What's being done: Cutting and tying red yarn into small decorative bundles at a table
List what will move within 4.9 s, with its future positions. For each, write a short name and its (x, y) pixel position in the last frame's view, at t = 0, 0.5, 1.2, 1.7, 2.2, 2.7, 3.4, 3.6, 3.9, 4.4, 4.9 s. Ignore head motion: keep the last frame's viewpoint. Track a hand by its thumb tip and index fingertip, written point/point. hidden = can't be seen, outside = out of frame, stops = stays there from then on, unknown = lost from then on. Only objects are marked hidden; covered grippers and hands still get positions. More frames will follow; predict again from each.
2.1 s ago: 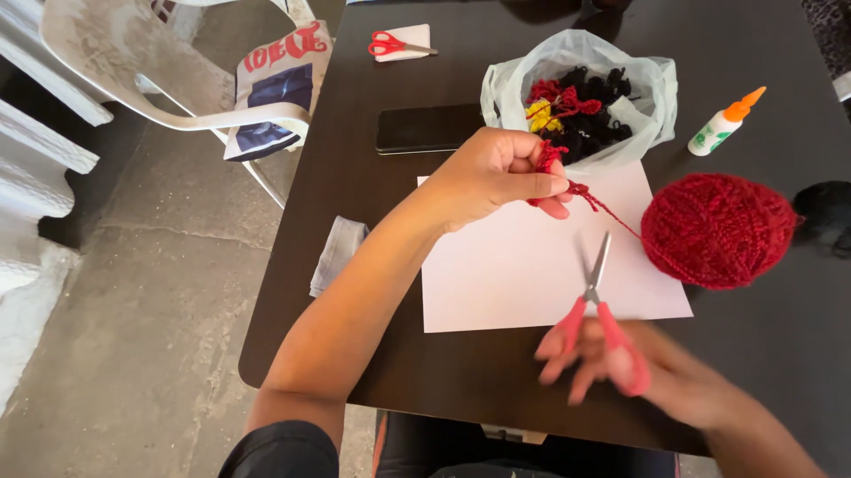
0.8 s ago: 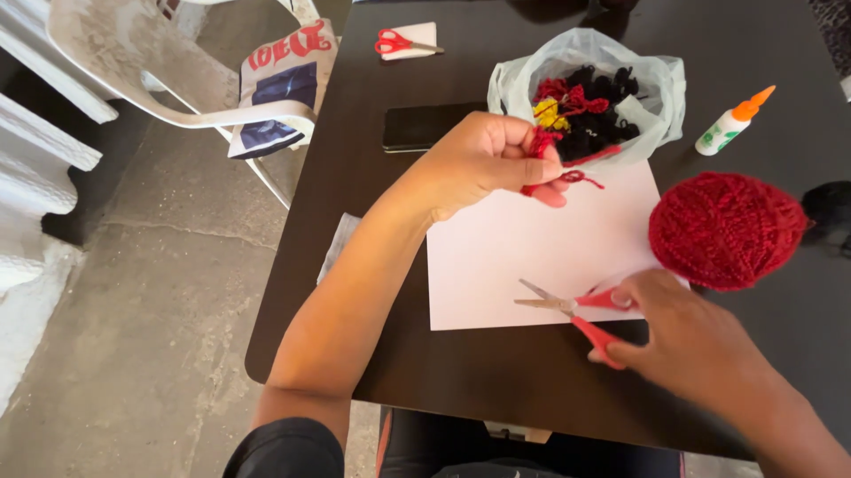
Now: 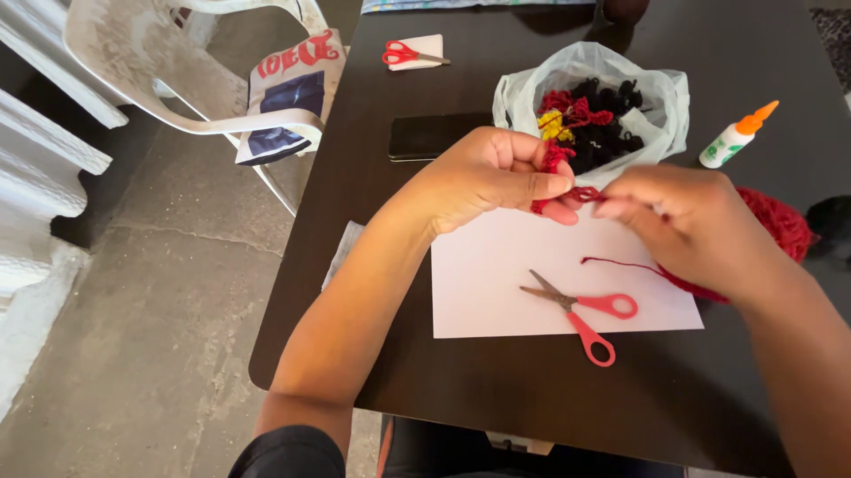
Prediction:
small red yarn bundle: (553, 175) (554, 162) (557, 146) (570, 161) (567, 152) (556, 143) (561, 150) stops
left hand: (568, 186)/(569, 185) (567, 172)/(576, 167) (573, 161)/(580, 147) (587, 190)/(589, 189) (583, 171)/(524, 181) (572, 148)/(579, 152) (576, 158)/(582, 168) (579, 160)/(565, 191) (586, 165)/(581, 183) (582, 160)/(589, 161) (570, 170)/(534, 187)
right hand: (608, 205)/(600, 218) (599, 164)/(595, 149) (601, 171)/(603, 151) (604, 171)/(601, 175) (600, 171)/(604, 159) (612, 167)/(597, 170) (601, 156)/(591, 161) (594, 159)/(588, 163) (624, 167)/(603, 185) (606, 162)/(579, 173) (597, 172)/(605, 194)

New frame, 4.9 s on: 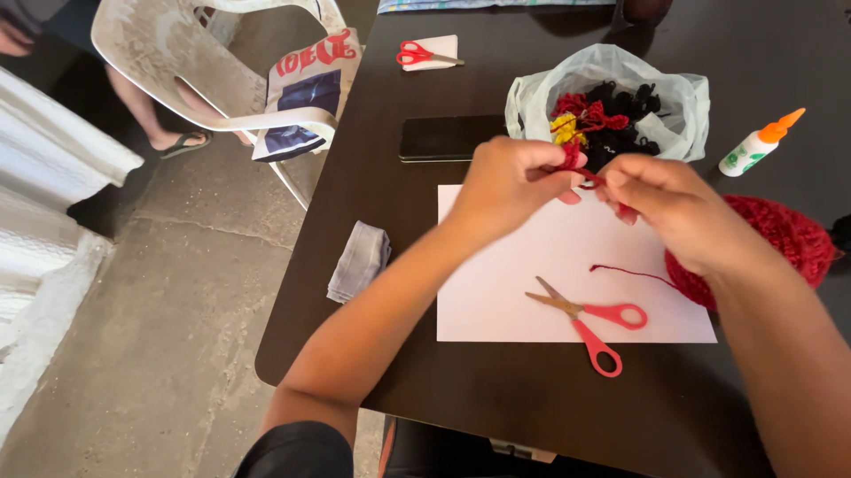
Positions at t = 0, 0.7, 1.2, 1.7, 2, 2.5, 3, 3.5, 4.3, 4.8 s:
small red yarn bundle: (574, 162) (563, 168) (578, 172) (582, 184) (579, 178) (581, 177) (575, 203) (587, 242) (584, 178) (582, 164)
left hand: (579, 177)/(542, 193) (566, 173)/(581, 178) (565, 189)/(570, 190) (576, 200)/(587, 196) (569, 192)/(577, 193) (576, 182)/(589, 181) (576, 210)/(580, 214) (574, 244)/(580, 234) (568, 205)/(596, 137) (593, 177)/(584, 196)
right hand: (608, 179)/(615, 202) (666, 156)/(660, 169) (605, 193)/(610, 164) (603, 208)/(616, 182) (598, 194)/(615, 180) (588, 194)/(609, 196) (605, 202)/(590, 160) (596, 247)/(600, 233) (609, 207)/(579, 193) (584, 197)/(587, 194)

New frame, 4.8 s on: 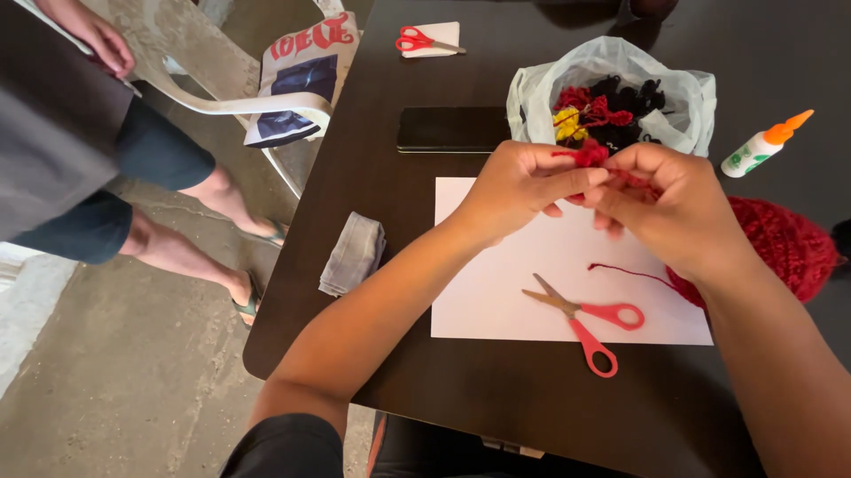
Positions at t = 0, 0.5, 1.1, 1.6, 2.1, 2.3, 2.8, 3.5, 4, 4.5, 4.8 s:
small red yarn bundle: (590, 161) (574, 144) (579, 151) (581, 148) (590, 144) (598, 161) (587, 179) (594, 177) (610, 181) (592, 176) (556, 179)
left hand: (603, 174)/(592, 194) (578, 157)/(570, 185) (580, 165)/(580, 177) (571, 161)/(572, 144) (580, 167)/(583, 142) (592, 182)/(585, 143) (578, 193)/(589, 183) (583, 195)/(582, 190) (597, 173)/(595, 189) (596, 181)/(593, 184) (575, 182)/(548, 194)
right hand: (590, 194)/(593, 192) (618, 179)/(608, 202) (640, 208)/(604, 176) unknown

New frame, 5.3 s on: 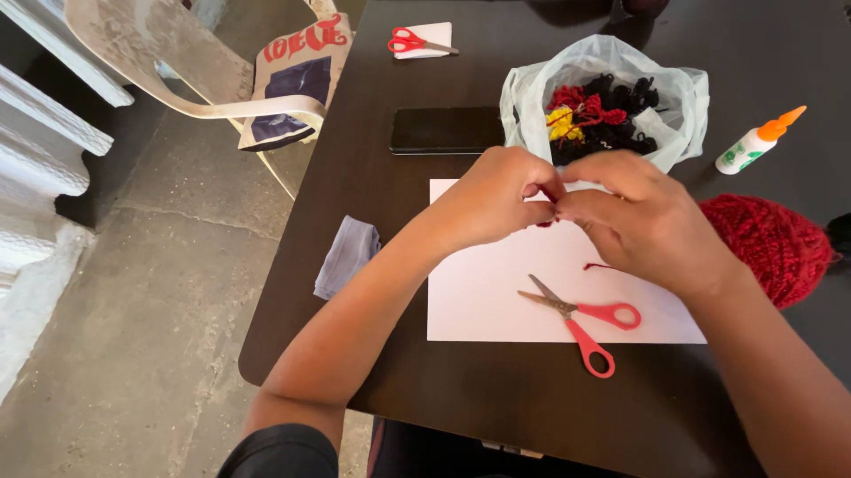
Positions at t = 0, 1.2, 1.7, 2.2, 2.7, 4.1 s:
small red yarn bundle: (548, 206) (574, 191) (573, 182) (575, 179) (544, 228) (532, 248)
left hand: (551, 215)/(558, 219) (561, 177)/(579, 190) (577, 198)/(573, 200) (575, 185)/(573, 187) (540, 239)/(538, 235) (546, 242)/(545, 233)
right hand: (580, 192)/(563, 209) (602, 179)/(581, 186) (601, 166)/(604, 170) (605, 164)/(596, 175) (557, 238)/(550, 235) (536, 292)/(533, 286)

